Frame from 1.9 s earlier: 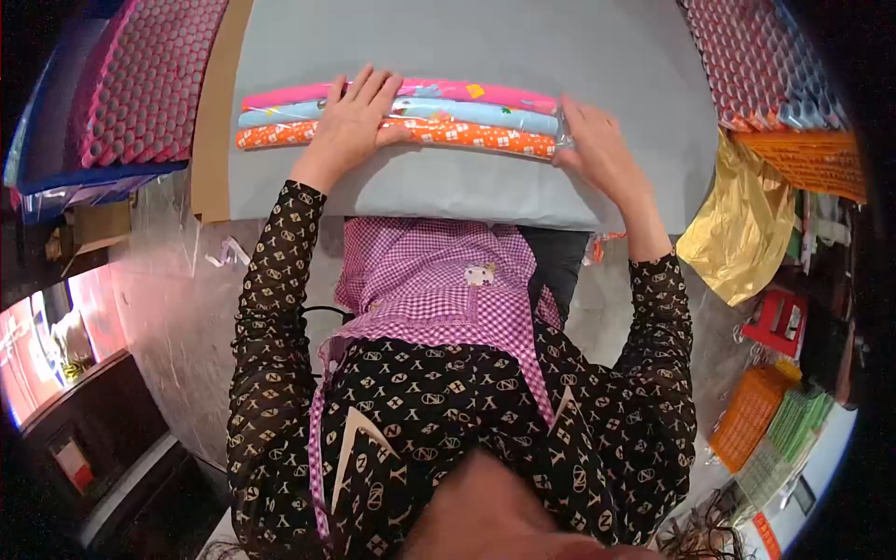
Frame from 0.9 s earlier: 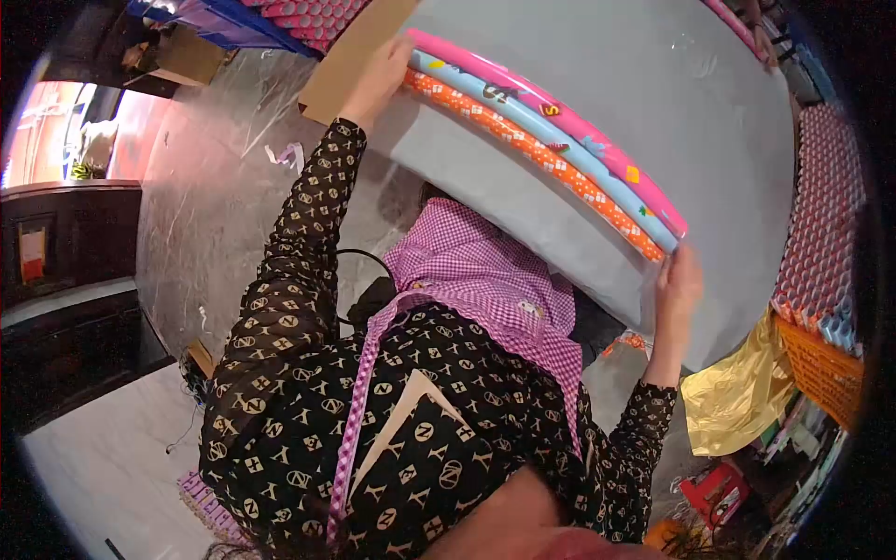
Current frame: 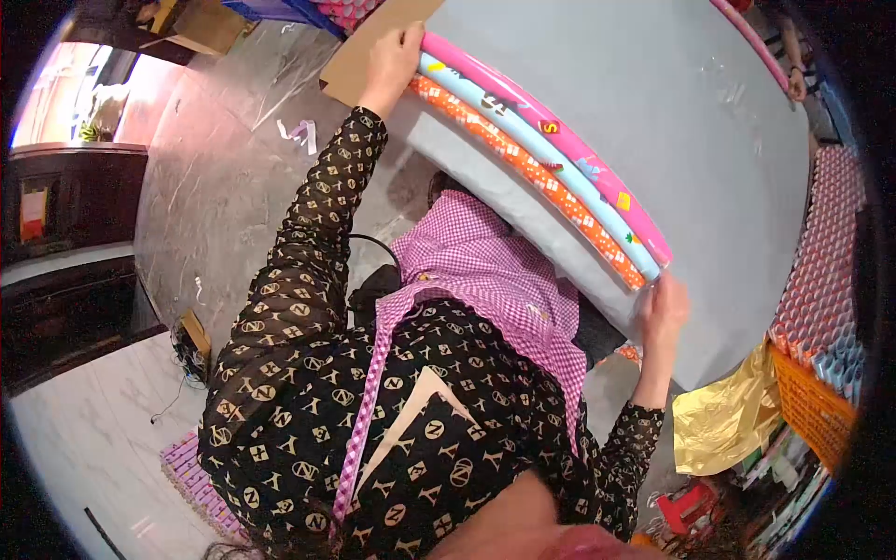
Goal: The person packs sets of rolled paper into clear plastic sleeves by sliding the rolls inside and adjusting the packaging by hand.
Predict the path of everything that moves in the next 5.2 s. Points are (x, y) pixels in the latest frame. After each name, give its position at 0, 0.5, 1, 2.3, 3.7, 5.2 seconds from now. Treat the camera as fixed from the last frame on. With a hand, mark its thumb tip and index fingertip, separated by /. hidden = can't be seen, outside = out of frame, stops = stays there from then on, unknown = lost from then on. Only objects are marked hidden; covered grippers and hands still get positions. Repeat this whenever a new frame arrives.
left hand: (416, 28)/(410, 31) (432, 46)/(419, 49) (517, 115)/(515, 88) (520, 130)/(518, 89) (525, 129)/(520, 85) (518, 133)/(527, 99)
right hand: (655, 287)/(658, 273) (651, 285)/(654, 274) (652, 282)/(656, 268) (651, 269)/(662, 265) stops

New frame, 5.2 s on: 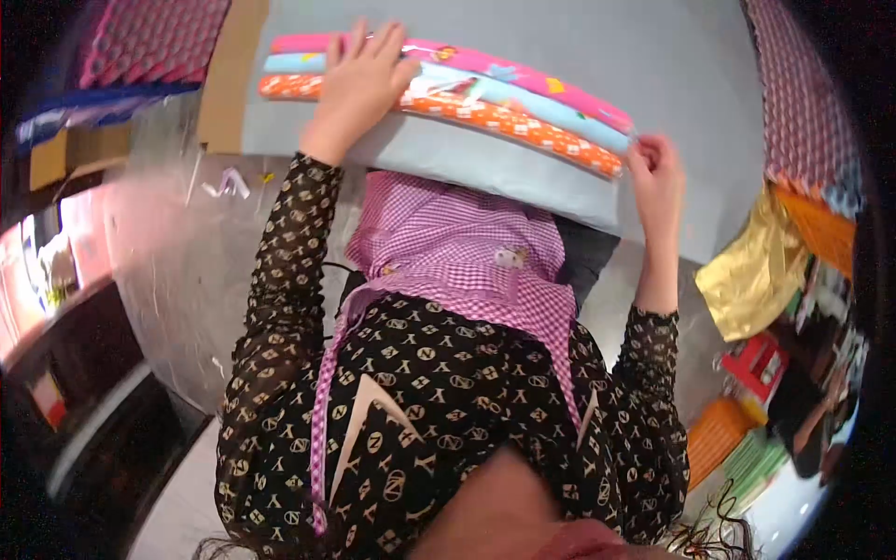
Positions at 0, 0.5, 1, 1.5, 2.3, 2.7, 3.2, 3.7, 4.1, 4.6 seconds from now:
three paper rolls in a clear plastic sleeve: (445, 81) (453, 84) (449, 81) (450, 82) (459, 82) (460, 79) (446, 79) (417, 86) (371, 131) (410, 108)
left hand: (412, 70)/(404, 32) (412, 66)/(409, 30) (412, 67)/(410, 32) (413, 67)/(409, 31) (403, 57)/(394, 22) (290, 40)/(276, 36) (225, 41)/(251, 29) (188, 60)/(218, 38) (149, 117)/(160, 89) (175, 80)/(201, 53)
right hand: (630, 147)/(640, 139) (626, 141)/(635, 131) (628, 137)/(634, 119) (633, 141)/(635, 122) (625, 173)/(643, 124) (629, 160)/(631, 140) (654, 171)/(659, 161) (641, 192)/(644, 195) (614, 249)/(607, 234) (629, 202)/(631, 197)

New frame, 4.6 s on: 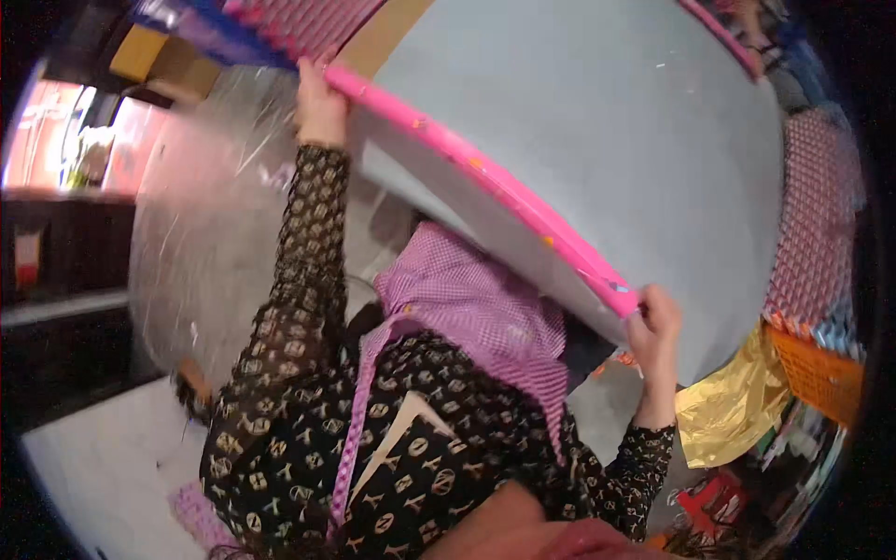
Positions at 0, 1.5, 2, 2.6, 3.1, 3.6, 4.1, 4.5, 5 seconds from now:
three paper rolls in a clear plastic sleeve: (487, 178) (531, 154) (538, 152) stops
left hand: (301, 58)/(332, 49) (624, 266)/(650, 251) (627, 259)/(639, 253) (634, 255)/(639, 245) (633, 261)/(632, 252) (630, 263)/(637, 259) (631, 259)/(634, 251) (633, 264)/(636, 256) (629, 267)/(636, 263)
right hand: (632, 307)/(635, 302) (621, 261)/(623, 260) (633, 266)/(637, 270) (629, 277)/(659, 245) (637, 273)/(644, 260) (651, 267)/(649, 262) (636, 280)/(652, 253) (636, 273)/(647, 258) (634, 269)/(640, 262)

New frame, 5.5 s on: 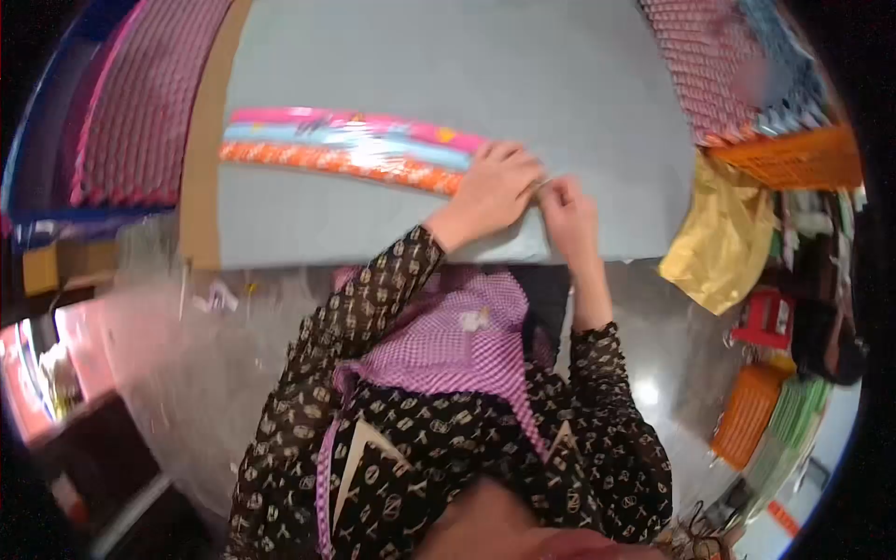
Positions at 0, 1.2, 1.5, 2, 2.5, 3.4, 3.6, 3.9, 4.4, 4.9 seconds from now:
three paper rolls in a clear plastic sleeve: (372, 143) (329, 143) (305, 152) (307, 137) (316, 140) (366, 168) (365, 174) (358, 167) (341, 166) (337, 163)
left hand: (523, 187)/(528, 174) (295, 211)/(258, 163) (297, 218)/(250, 179) (301, 201)/(269, 163) (309, 206)/(281, 165) (315, 213)/(294, 168) (318, 216)/(299, 168) (339, 217)/(319, 170) (321, 198)/(298, 170) (239, 189)/(226, 165)
right hand: (541, 188)/(547, 188) (483, 101)/(477, 93) (432, 67)/(431, 60) (420, 56)/(423, 43) (437, 43)/(439, 43) (512, 121)/(509, 118) (513, 123)/(515, 125) (513, 124)/(515, 128) (514, 129)/(520, 135) (521, 133)/(522, 137)

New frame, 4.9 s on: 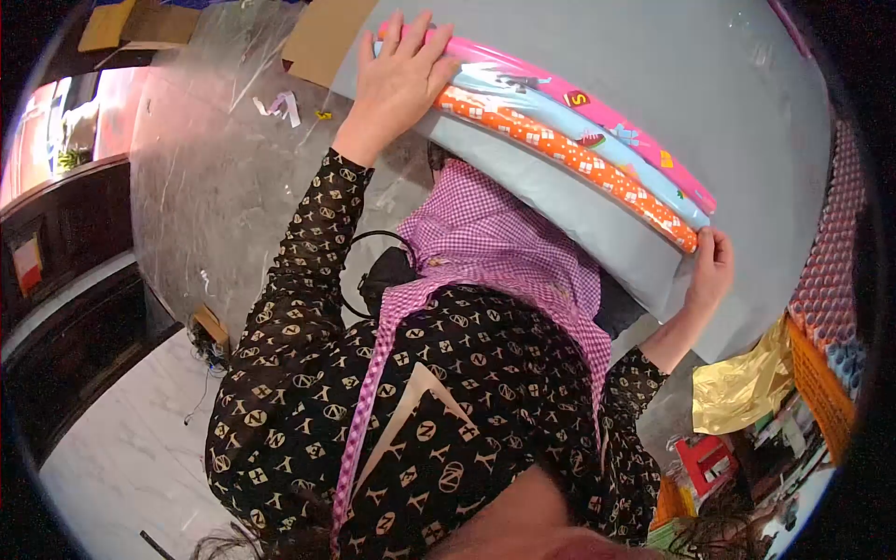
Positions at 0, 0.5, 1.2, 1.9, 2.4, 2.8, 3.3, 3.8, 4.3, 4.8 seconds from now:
three paper rolls in a clear plastic sleeve: (570, 125) (574, 129) (573, 161) (586, 171) (591, 174) (587, 173) (582, 171) (578, 164) (578, 168) (589, 175)
right hand: (705, 230)/(700, 230) (698, 226)/(708, 214) (691, 253)/(697, 243) (692, 255)/(699, 245) (697, 264)/(704, 251) (718, 281)/(727, 273) (695, 263)/(704, 254) (697, 256)/(703, 248) (694, 266)/(703, 260) (690, 261)/(701, 254)

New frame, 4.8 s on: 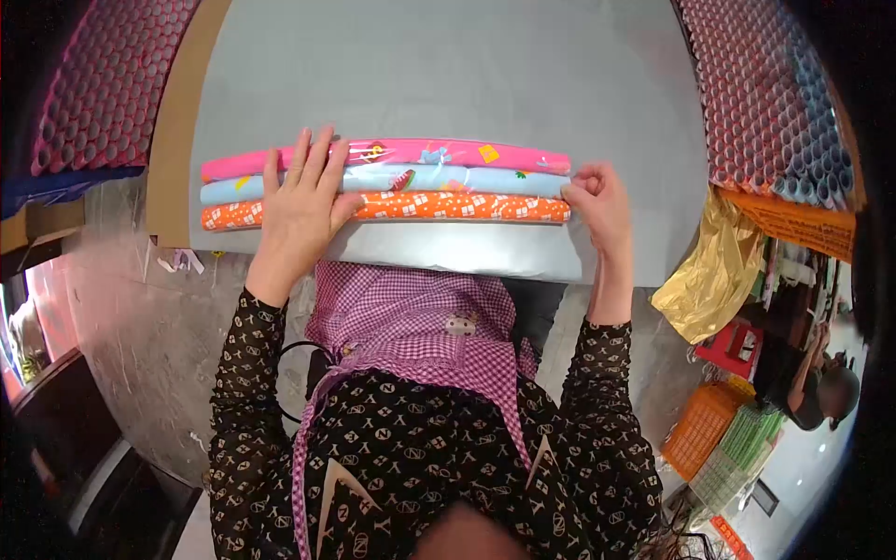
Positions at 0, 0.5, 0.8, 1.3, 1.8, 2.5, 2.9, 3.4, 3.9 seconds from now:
right hand: (565, 188)/(574, 173) (563, 186)/(571, 173) (571, 185)/(579, 173) (559, 175)/(566, 162) (561, 174)/(567, 162) (570, 200)/(579, 193) (567, 198)/(576, 186) stops

